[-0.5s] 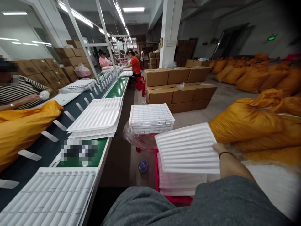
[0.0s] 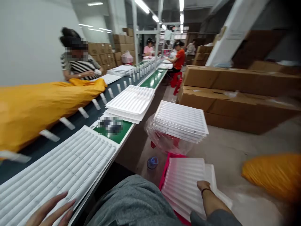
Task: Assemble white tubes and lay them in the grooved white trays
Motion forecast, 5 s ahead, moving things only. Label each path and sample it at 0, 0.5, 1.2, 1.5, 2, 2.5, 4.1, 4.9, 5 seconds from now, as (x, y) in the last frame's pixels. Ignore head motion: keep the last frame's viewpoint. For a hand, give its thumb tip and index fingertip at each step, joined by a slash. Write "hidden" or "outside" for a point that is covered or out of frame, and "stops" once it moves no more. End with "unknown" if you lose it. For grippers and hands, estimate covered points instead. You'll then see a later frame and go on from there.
short white tube base: hidden hidden hidden (51, 159) outside outside hidden hidden hidden
assembled white tube: hidden hidden hidden hidden hidden hidden (33, 136) (30, 129) (35, 125)

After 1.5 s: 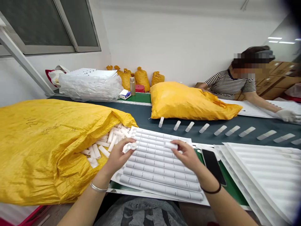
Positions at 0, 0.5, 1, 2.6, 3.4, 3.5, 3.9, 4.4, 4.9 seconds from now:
white tube sleeve: (131, 147) (145, 166) (145, 160) hidden hidden hidden hidden hidden hidden
short white tube base: (171, 146) (160, 167) (160, 161) hidden hidden hidden hidden hidden hidden
assembled white tube: hidden hidden hidden (174, 121) (178, 117) (182, 117) (181, 121) stops
white tube sleeve: hidden hidden hidden (136, 139) (126, 144) (125, 144) (134, 143) (142, 146) (150, 149)
short white tube base: hidden hidden hidden hidden hidden hidden hidden (185, 141) (160, 148)
left hand: (133, 148)/(134, 142) (144, 172)/(147, 155) (145, 168)/(149, 157) (133, 141)/(137, 136) (125, 147)/(127, 140) (124, 147)/(126, 140) (134, 146)/(135, 139) (142, 150)/(144, 143) (147, 154)/(151, 145)
right hand: (173, 147)/(172, 143) (167, 173)/(160, 166) (163, 167)/(160, 158) (173, 122)/(175, 122) (178, 124)/(180, 124) (179, 124)/(182, 124) (181, 129)/(185, 130) (183, 144)/(181, 140) (163, 152)/(157, 145)

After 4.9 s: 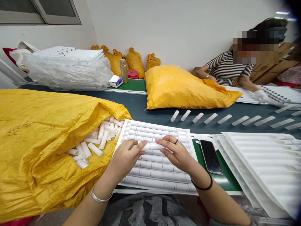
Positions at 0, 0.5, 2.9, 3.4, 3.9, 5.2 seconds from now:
white tube sleeve: hidden hidden (106, 159) (112, 159) (129, 155) (140, 172)
left hand: (143, 152)/(148, 142) (145, 153)/(147, 145) (109, 157)/(106, 151) (112, 156)/(111, 149) (128, 154)/(128, 146) (145, 168)/(148, 158)

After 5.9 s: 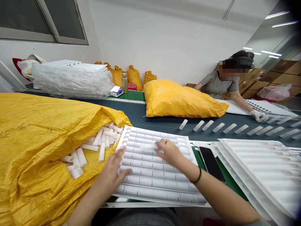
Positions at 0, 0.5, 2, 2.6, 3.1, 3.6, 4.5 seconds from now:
white tube sleeve: (146, 147) (187, 122) (192, 124) (192, 124) (192, 124) (192, 124) hidden
short white tube base: (157, 146) (184, 126) (189, 128) (189, 128) (189, 128) (189, 128) hidden
white tube sleeve: hidden hidden (142, 169) (146, 167) (175, 122) (177, 122) hidden
short white tube base: hidden hidden (159, 167) (151, 166) (172, 127) (174, 127) hidden
short white tube base: hidden hidden hidden hidden hidden (174, 132) (169, 168)
left hand: (127, 167)/(125, 148) (100, 152)/(97, 143) (138, 175)/(146, 163) (139, 170)/(146, 155) (110, 133)/(113, 131) (135, 142)/(133, 134) unknown
right hand: (158, 149)/(156, 145) (177, 131)/(180, 133) (160, 170)/(154, 161) (149, 165)/(148, 158) (172, 126)/(174, 126) (175, 137)/(172, 134) (167, 175)/(163, 162)

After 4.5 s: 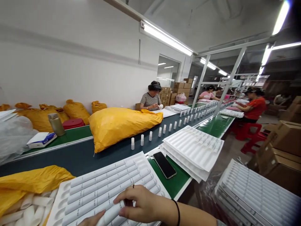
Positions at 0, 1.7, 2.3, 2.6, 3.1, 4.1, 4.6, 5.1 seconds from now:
white tube sleeve: hidden (91, 165) (91, 165) (91, 165) (91, 165) (91, 165) (121, 141) (131, 141)
short white tube base: (118, 208) (114, 157) (114, 157) (114, 157) (114, 157) (114, 157) (129, 143) (132, 147)
white tube sleeve: hidden hidden outside outside outside (115, 150) (121, 149) (121, 149)
short white tube base: hidden (145, 172) (106, 216) (98, 214) (99, 217) (115, 157) (121, 155) (121, 155)
right hand: (118, 218)/(114, 204) (148, 172)/(146, 175) (111, 213)/(109, 203) (111, 210)/(98, 209) (104, 219)/(99, 210) (115, 156)/(117, 154) (135, 143)/(137, 142) (136, 147)/(139, 146)

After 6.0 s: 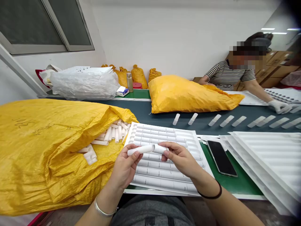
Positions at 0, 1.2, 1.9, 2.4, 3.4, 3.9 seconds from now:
white tube sleeve: (141, 149) hidden (173, 115) stops
short white tube base: hidden (128, 179) (170, 119) stops
white tube sleeve: hidden hidden hidden (124, 141) (141, 155) (172, 115)
short white tube base: hidden hidden hidden (169, 126) (154, 153) (169, 118)
left hand: (138, 151)/(134, 147) (143, 172)/(146, 151) (100, 143)/(104, 142) (127, 145)/(126, 139) (141, 161)/(145, 150) (113, 136)/(116, 134)
right hand: (163, 151)/(158, 145) (157, 170)/(150, 160) (172, 122)/(175, 122) (170, 131)/(168, 128) (155, 158)/(150, 149) (168, 120)/(169, 119)

